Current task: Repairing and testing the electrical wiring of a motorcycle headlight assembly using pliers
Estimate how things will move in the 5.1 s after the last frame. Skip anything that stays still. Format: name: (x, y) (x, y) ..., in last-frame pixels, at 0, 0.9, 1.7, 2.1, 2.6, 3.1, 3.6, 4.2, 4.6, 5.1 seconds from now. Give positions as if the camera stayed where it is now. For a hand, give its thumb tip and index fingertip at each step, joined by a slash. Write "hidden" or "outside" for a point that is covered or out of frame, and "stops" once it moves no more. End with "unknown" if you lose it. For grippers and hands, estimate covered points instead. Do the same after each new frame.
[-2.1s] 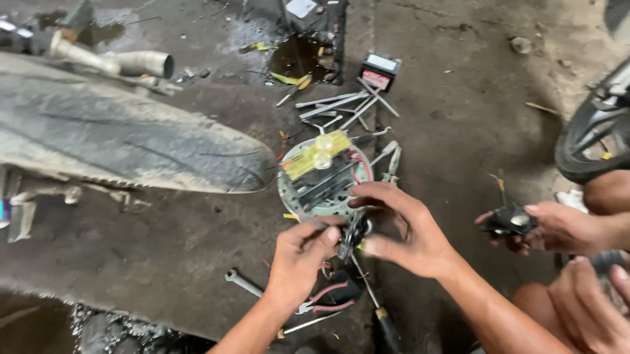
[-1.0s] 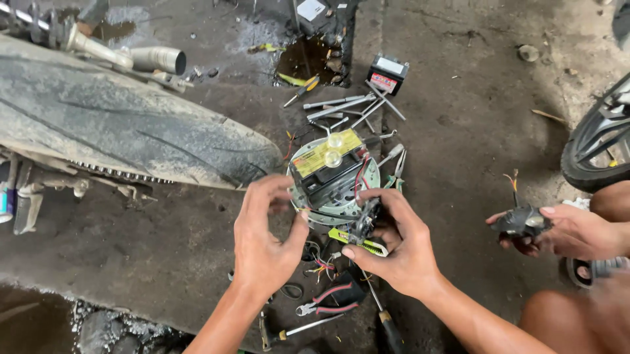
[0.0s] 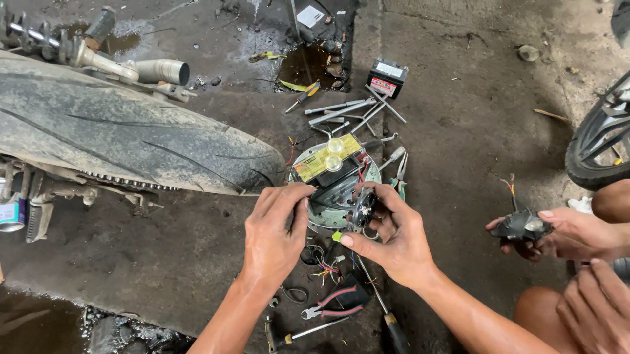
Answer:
small black twin-LED headlight with cable: (362, 209) (367, 200) (352, 212) (350, 217) (347, 237) hidden hidden hidden (348, 242) hidden
red battery test wire: (361, 173) (361, 173) (361, 173) (361, 173) (376, 172) (383, 168) (385, 167) (386, 170) (382, 171) (380, 171)
left hand: (301, 198)/(314, 190) (302, 201)/(311, 193) (343, 235)/(340, 195) (335, 231)/(335, 196) (347, 234)/(341, 203) (340, 223)/(340, 200) (327, 216)/(339, 201) (326, 213)/(338, 201) (327, 222)/(345, 197) (335, 229)/(346, 199)
right hand: (343, 239)/(357, 191) (348, 229)/(360, 185) (336, 239)/(344, 195) (335, 243)/(338, 200) (384, 193)/(390, 179) (383, 207)/(377, 208) (380, 209)/(373, 208) (386, 207)/(379, 209) (376, 213)/(370, 216) (375, 217)/(372, 210)

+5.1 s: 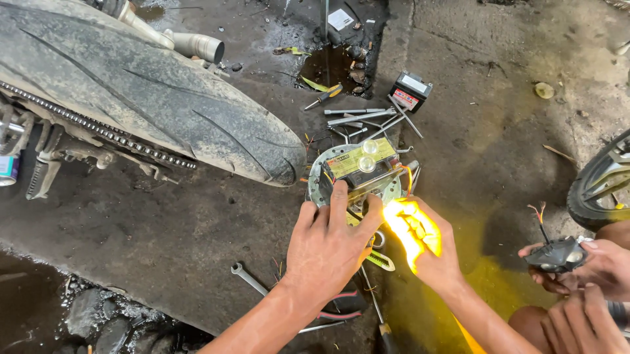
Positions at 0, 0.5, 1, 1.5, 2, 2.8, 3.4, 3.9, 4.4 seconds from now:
red battery test wire: (409, 177) (409, 179) (414, 177) (420, 150) (402, 135) (400, 134) (397, 133) (396, 129) (405, 135)
left hand: (353, 229)/(373, 199) (350, 226)/(372, 200) (346, 224)/(369, 202) (354, 223)/(364, 208) (356, 226)/(371, 210) (356, 226)/(369, 211) (354, 226)/(375, 204) stops
right hand: (392, 222)/(390, 215) (390, 223)/(388, 213) (410, 196)/(406, 193) (381, 176)/(373, 172) (366, 169)/(351, 167) (362, 168)/(350, 168) (361, 167)/(347, 168) stops

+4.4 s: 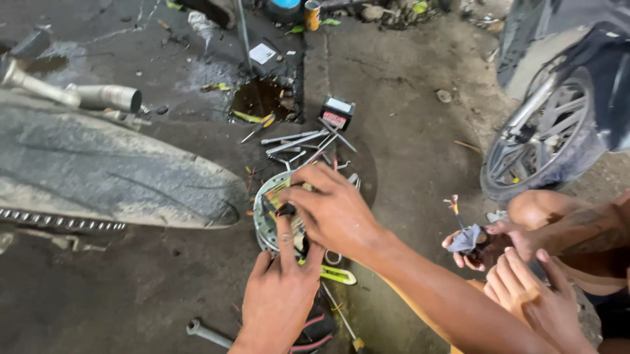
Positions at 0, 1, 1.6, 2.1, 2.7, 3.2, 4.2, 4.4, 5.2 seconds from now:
small black twin-LED headlight with cable: hidden hidden (316, 266) (315, 264) (316, 265) (301, 253) (313, 264) (316, 264) (317, 269)
red battery test wire: (330, 161) (333, 163) (357, 171) (361, 184) (359, 185) (363, 187) (366, 199) (368, 200) (361, 197)
left hand: (299, 262)/(316, 231) (295, 264)/(313, 227) (316, 270)/(305, 231) (318, 278)/(304, 232) (318, 278)/(303, 233) (306, 278)/(294, 229) (320, 289)/(322, 230) (324, 291)/(326, 230) (314, 299)/(323, 234)
right hand: (296, 196)/(281, 199) (296, 197)/(281, 198) (337, 205)/(332, 207) (339, 233)/(332, 238) (331, 232)/(323, 232) (341, 237)/(335, 235) (328, 266)/(329, 249) (332, 263)/(329, 250) (333, 260)/(332, 256)

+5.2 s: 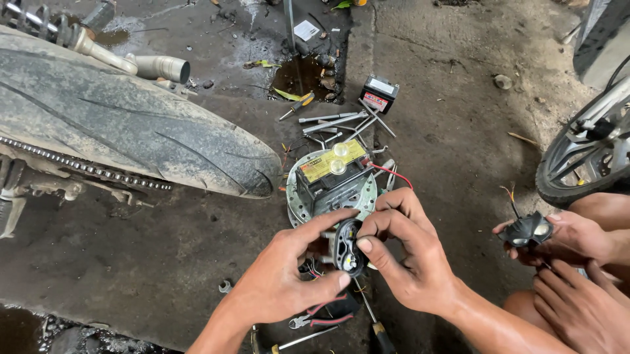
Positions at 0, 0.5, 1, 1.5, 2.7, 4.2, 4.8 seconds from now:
small black twin-LED headlight with cable: (346, 248) (333, 237) (317, 231) (270, 212) (230, 237) (152, 48) (194, 83)
red battery test wire: (402, 178) (389, 172) (396, 190) stops
long screwdriver with black handle: (378, 327) (378, 327) (378, 327) (380, 328) (409, 271) hidden hidden
left hand: (341, 277)/(356, 214) (324, 258)/(336, 204) (311, 246)/(320, 204) (238, 212)/(261, 185) (210, 227)/(240, 213) (212, 63)/(174, 35) (213, 72)/(176, 43)
right hand: (365, 241)/(363, 237) (375, 217)/(373, 212) (362, 250)/(360, 247) (366, 317)/(369, 301) (373, 282)/(372, 277) (299, 125)/(296, 109) (312, 123)/(303, 117)

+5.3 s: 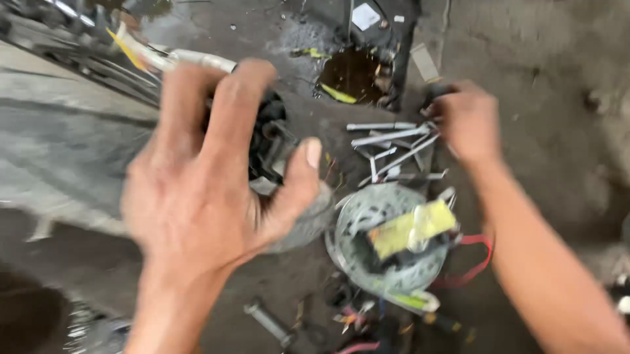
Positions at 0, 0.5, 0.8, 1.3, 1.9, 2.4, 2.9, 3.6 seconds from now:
small black twin-LED headlight with cable: (264, 138) (310, 349) outside outside (348, 341) (332, 353) (338, 340) (328, 336)
left hand: (311, 137)/(268, 77) (272, 322)/(336, 318) outside/(367, 344) outside/(383, 350) (342, 339)/(358, 345) (323, 349)/(342, 333) (333, 337)/(340, 329) (330, 337)/(333, 343)
right hand: (440, 116)/(439, 115) outside outside outside outside outside/(362, 352) outside outside/(370, 348)

